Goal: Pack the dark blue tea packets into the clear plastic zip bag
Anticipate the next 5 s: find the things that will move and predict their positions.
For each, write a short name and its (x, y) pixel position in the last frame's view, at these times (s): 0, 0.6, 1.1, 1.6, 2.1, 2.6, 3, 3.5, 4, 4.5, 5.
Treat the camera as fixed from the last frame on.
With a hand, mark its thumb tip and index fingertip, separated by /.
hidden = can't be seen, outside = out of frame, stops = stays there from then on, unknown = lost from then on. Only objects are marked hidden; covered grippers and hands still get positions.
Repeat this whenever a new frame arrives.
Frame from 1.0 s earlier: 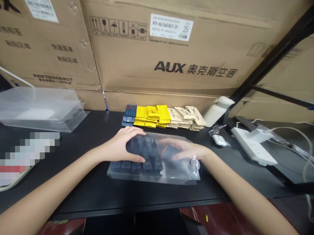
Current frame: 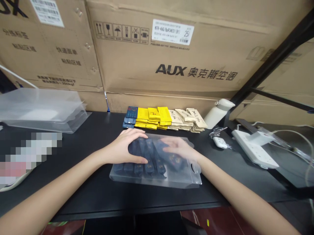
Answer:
left hand: (147, 162)/(148, 140) (148, 159)/(148, 139) (148, 158)/(148, 139) (148, 155)/(148, 138) unknown
right hand: (162, 150)/(158, 141) (164, 154)/(159, 146) (170, 158)/(159, 141) (166, 155)/(159, 142) (165, 152)/(158, 142) stops

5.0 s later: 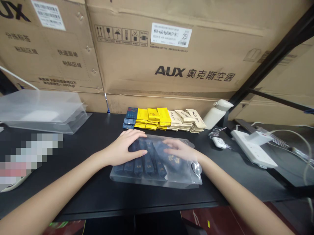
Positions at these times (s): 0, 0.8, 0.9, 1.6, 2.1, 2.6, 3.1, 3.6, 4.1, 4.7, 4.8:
right hand: (163, 150)/(158, 144) (162, 151)/(158, 143) (162, 151)/(158, 143) (169, 159)/(160, 142) (171, 158)/(158, 145) (167, 155)/(158, 143) (167, 155)/(157, 145) (166, 155)/(157, 148) stops

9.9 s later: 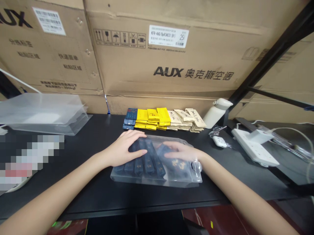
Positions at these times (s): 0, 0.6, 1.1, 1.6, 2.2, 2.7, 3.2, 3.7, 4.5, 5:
dark blue tea packet: (175, 161) (175, 161) (172, 158) (170, 159) (169, 158) (168, 159) (168, 162) (166, 162) stops
left hand: (146, 151)/(147, 139) (137, 135)/(138, 131) (139, 138)/(139, 134) (139, 138)/(139, 135) (139, 138)/(139, 136) (139, 138)/(139, 136) (140, 139)/(140, 137) (139, 138)/(140, 137) (126, 127)/(125, 121) (129, 134)/(128, 122)
right hand: (163, 155)/(155, 150) (166, 155)/(157, 144) (166, 152)/(158, 143) (170, 154)/(158, 146) (167, 150)/(159, 146) (165, 150)/(161, 149) (165, 160)/(161, 153) (165, 162)/(159, 152) (165, 161)/(157, 148) (166, 160)/(157, 148)

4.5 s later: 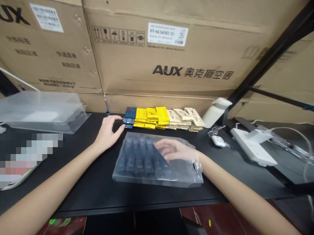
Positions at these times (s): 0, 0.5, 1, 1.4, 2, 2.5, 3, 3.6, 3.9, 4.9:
dark blue tea packet: (130, 112) (130, 112) (130, 112) (131, 112) (123, 112) (142, 134) (142, 129) (135, 133) (135, 132) (134, 127)
left hand: (125, 125)/(123, 120) (127, 133)/(127, 121) (127, 133)/(129, 120) (128, 130)/(128, 118) (120, 125)/(124, 118) (134, 140)/(136, 144) (138, 139)/(142, 137) (140, 140)/(140, 135) (140, 139)/(141, 131) (134, 135)/(141, 131)
right hand: (164, 159)/(155, 147) (164, 159)/(155, 147) (164, 159)/(155, 147) (163, 159)/(155, 148) (160, 158)/(162, 154) (160, 156)/(157, 155) (159, 154)/(159, 153) (159, 154)/(157, 153) (159, 154)/(157, 152) (159, 152)/(161, 154)

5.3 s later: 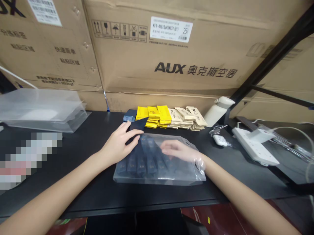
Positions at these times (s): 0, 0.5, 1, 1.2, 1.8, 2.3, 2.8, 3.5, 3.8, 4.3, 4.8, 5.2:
right hand: (161, 151)/(161, 153) (160, 151)/(161, 153) (160, 151)/(161, 153) (161, 151)/(161, 153) (161, 151)/(161, 153) (161, 151)/(161, 153) (161, 151)/(161, 153) (161, 149)/(161, 154) (163, 148)/(165, 154) (165, 145)/(160, 142) (166, 145)/(160, 141) (163, 147)/(160, 143)

